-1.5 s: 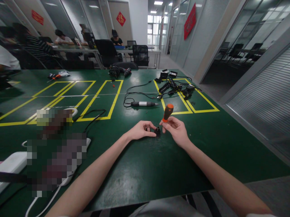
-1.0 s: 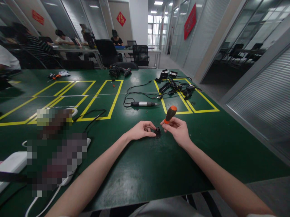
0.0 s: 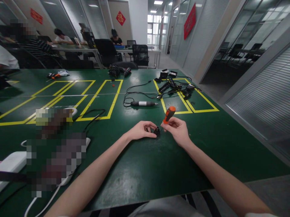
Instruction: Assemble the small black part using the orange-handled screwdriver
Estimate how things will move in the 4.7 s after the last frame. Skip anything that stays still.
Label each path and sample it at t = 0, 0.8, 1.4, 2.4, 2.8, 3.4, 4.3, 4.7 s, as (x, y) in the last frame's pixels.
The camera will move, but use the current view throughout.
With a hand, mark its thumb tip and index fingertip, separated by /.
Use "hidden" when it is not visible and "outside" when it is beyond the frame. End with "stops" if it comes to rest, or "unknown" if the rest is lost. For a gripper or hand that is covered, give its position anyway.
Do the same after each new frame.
left hand: (157, 137)/(157, 130) (157, 137)/(155, 131) (157, 137)/(156, 131) (157, 137)/(152, 131) (157, 137)/(151, 132) (156, 137)/(152, 132) (157, 136)/(154, 131) (157, 137)/(156, 130)

